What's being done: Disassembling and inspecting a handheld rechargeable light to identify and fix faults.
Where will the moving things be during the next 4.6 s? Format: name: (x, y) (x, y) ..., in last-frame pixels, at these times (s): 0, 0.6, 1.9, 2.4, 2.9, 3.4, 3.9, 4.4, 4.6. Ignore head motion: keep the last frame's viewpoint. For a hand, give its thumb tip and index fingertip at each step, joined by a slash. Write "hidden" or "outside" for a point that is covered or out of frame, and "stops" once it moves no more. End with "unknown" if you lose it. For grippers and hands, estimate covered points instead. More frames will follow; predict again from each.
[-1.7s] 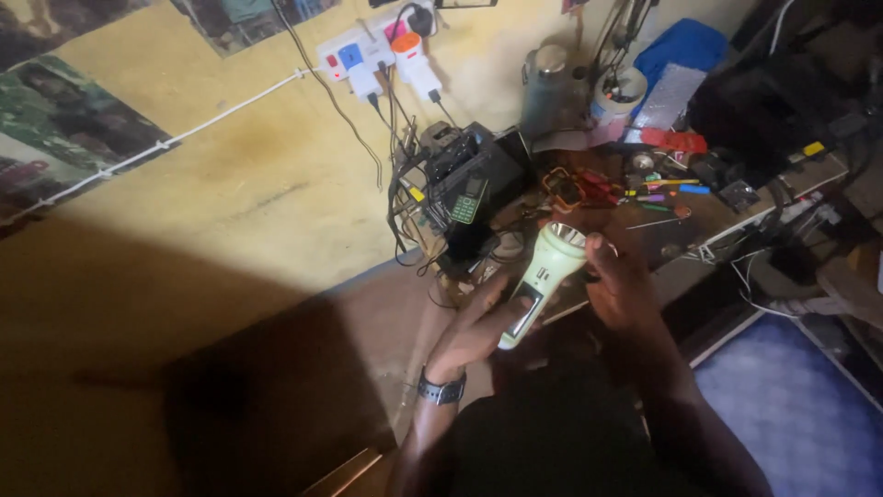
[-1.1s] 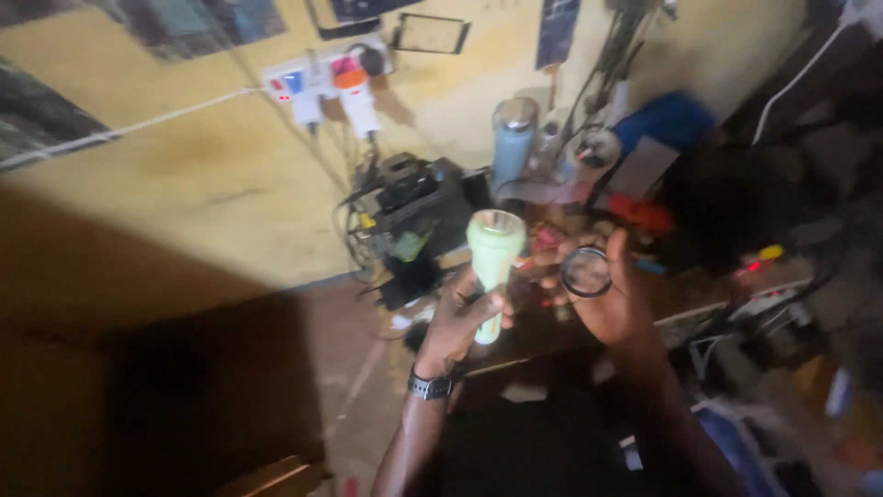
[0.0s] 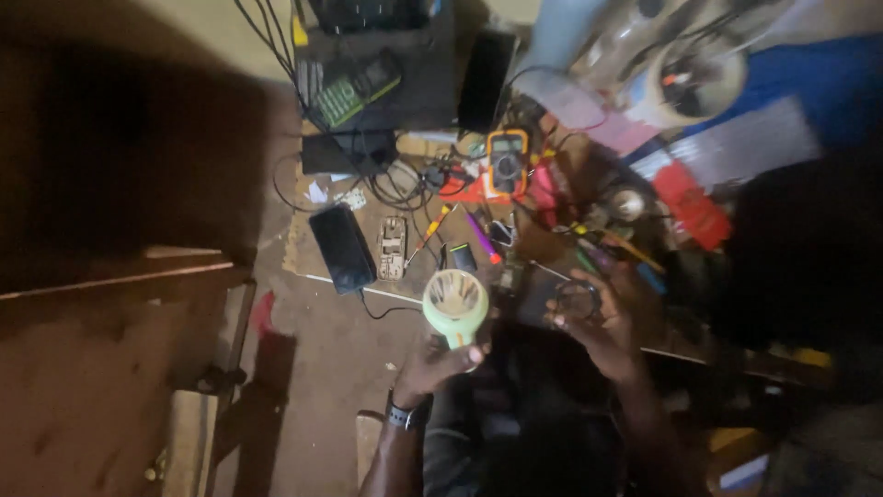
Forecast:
pale green flashlight: (457, 315) (467, 381) (466, 490) (460, 461) (461, 464) (465, 494) outside outside outside
black lens ring: (577, 301) hidden (542, 357) stops
small white end cap: hidden hidden hidden (518, 495) outside outside outside outside outside
left hand: (486, 352)/(486, 316) (485, 401)/(487, 368) outside/(452, 482) (381, 454)/(425, 415) (411, 455)/(430, 419) (460, 496)/(459, 496) outside outside outside
right hand: (556, 323)/(576, 273) (537, 293)/(565, 265) (488, 495)/(488, 453) outside/(510, 455) outside/(499, 460) (513, 466)/outside (523, 496)/outside outside outside

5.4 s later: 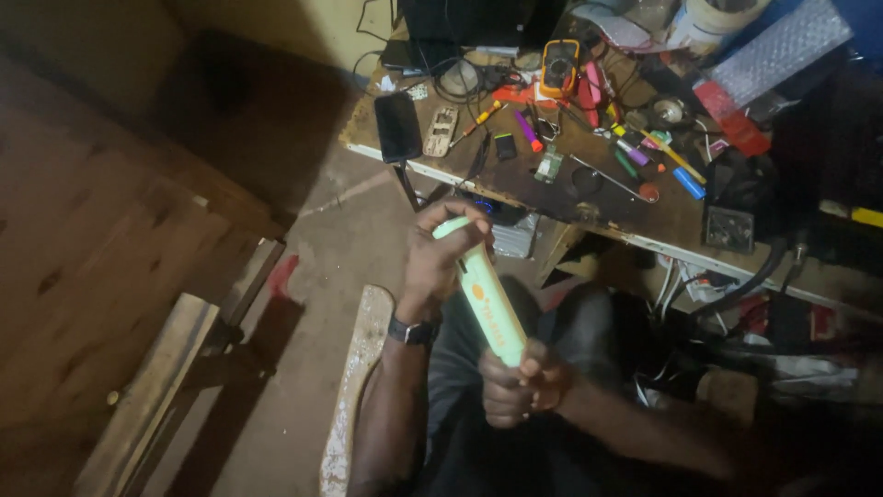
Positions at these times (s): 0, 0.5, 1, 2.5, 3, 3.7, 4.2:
pale green flashlight: (486, 294) (474, 274) (449, 262) (454, 268) (469, 334) (312, 376) (299, 383)
small white end cap: hidden hidden (489, 316) hidden (495, 392) (368, 435) hidden
left hand: (488, 228)/(480, 226) (456, 216)/(454, 213) (440, 193)/(430, 191) (437, 205)/(432, 205) (461, 281)/(459, 274) (267, 336)/(271, 318) (246, 308)/(247, 292)
right hand: (527, 372)/(524, 379) (483, 325)/(495, 306) (529, 255)/(441, 318) (469, 311)/(488, 292) (528, 351)/(438, 407) (373, 363)/(324, 449) (371, 468)/(360, 495)

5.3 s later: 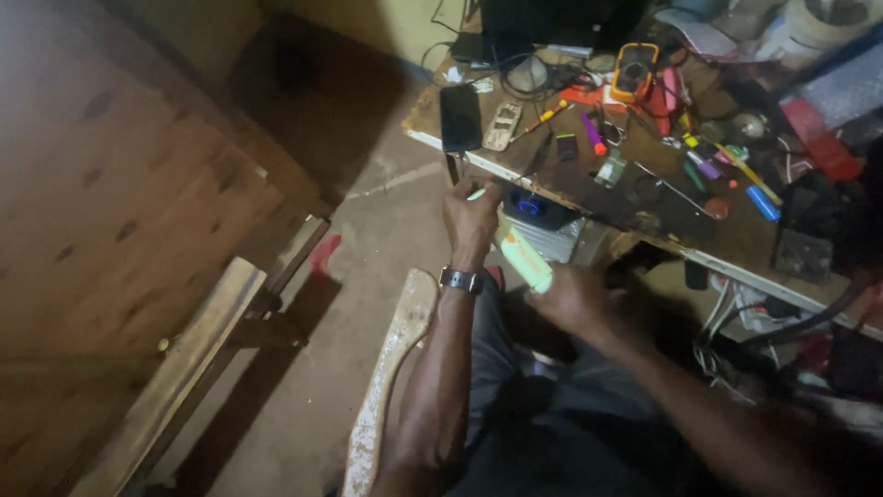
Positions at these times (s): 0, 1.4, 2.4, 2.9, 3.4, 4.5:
pale green flashlight: (513, 246) (529, 250) (500, 239) (536, 258) (582, 241) (600, 281)
small white end cap: hidden hidden (580, 273) (662, 212) (650, 189) (650, 189)
left hand: (496, 183)/(494, 186) (523, 187)/(517, 189) (485, 193)/(484, 192) (522, 205)/(523, 203) (568, 181)/(568, 184) (556, 200)/(596, 197)
right hand: (535, 292)/(549, 283) (535, 301)/(548, 304) (558, 289)/(573, 262) (646, 218)/(660, 205) (622, 233)/(621, 223) (634, 295)/(579, 294)

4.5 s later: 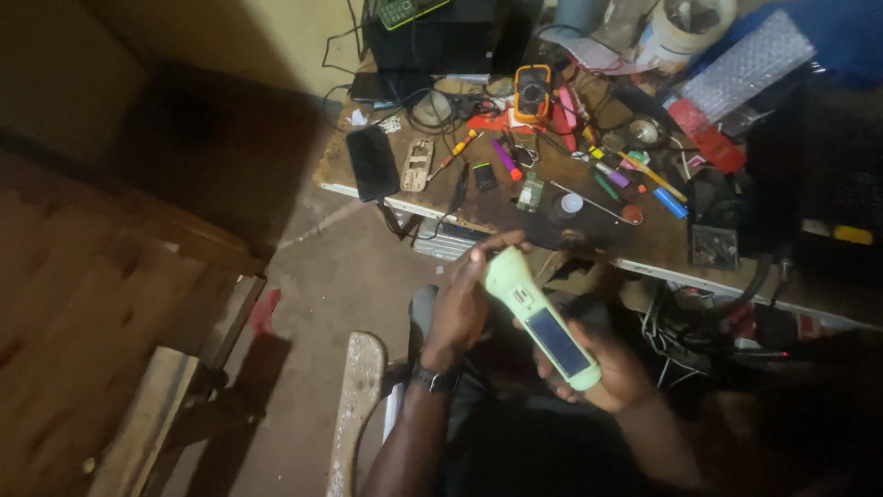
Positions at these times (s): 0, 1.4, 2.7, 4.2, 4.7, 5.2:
pale green flashlight: (541, 320) (491, 301) (475, 317) (481, 306) stops
green screwdriver: (606, 186) (606, 186) (620, 195) (506, 307) (501, 296) (497, 300)
left hand: (478, 253)/(519, 238) (444, 254)/(476, 241) (469, 274)/(494, 275) (466, 266)/(492, 251) stops
right hand: (576, 325)/(525, 329) (521, 310)/(493, 314) (631, 189)/(640, 180) (509, 315)/(513, 293) (503, 301)/(502, 283) (497, 301)/(501, 287)

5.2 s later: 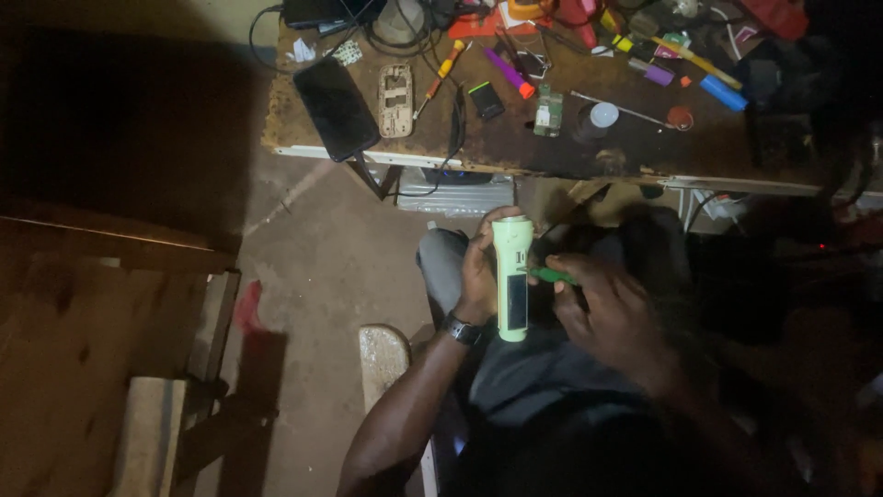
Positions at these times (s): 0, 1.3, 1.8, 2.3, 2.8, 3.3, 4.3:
green screwdriver: (552, 275) (551, 255) (547, 256) (542, 252) (550, 251) (551, 259) (553, 258)
left hand: (489, 230)/(512, 209) (472, 218)/(494, 207) (472, 216)/(494, 206) (471, 218)/(495, 208) (468, 217)/(490, 206) (474, 218)/(498, 206) (474, 219)/(499, 208)
right hand: (555, 278)/(556, 258) (538, 261)/(545, 249) (534, 257)/(543, 248) (521, 256)/(537, 246) (526, 263)/(547, 248) (531, 268)/(540, 248) (543, 267)/(545, 247)

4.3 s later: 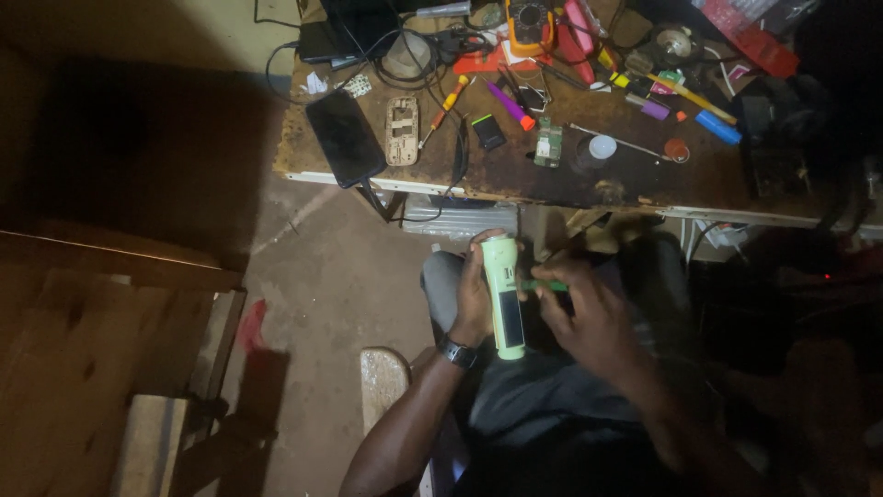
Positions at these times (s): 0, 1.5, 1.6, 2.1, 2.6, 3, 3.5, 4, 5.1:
pale green flashlight: (505, 297) (502, 298) (502, 297) (502, 299) (502, 297) (553, 256) (565, 232) (544, 268) (518, 271)
green screwdriver: (548, 286) (551, 290) (550, 288) (557, 284) (589, 253) (656, 173) (641, 163) (665, 140) (608, 116)
left hand: (474, 245)/(499, 233) (472, 245)/(499, 231) (472, 245)/(499, 232) (473, 247)/(500, 234) (473, 247)/(504, 231) (536, 200)/(577, 197) (550, 179)/(592, 196) (536, 208)/(571, 204) (491, 218)/(524, 207)
right hand: (541, 293)/(542, 274) (551, 299)/(551, 280) (552, 298)/(552, 279) (558, 296)/(564, 275) (580, 263)/(600, 248) (646, 177)/(660, 172) (641, 176)/(648, 164) (655, 141)/(667, 145) (575, 186)/(591, 163)

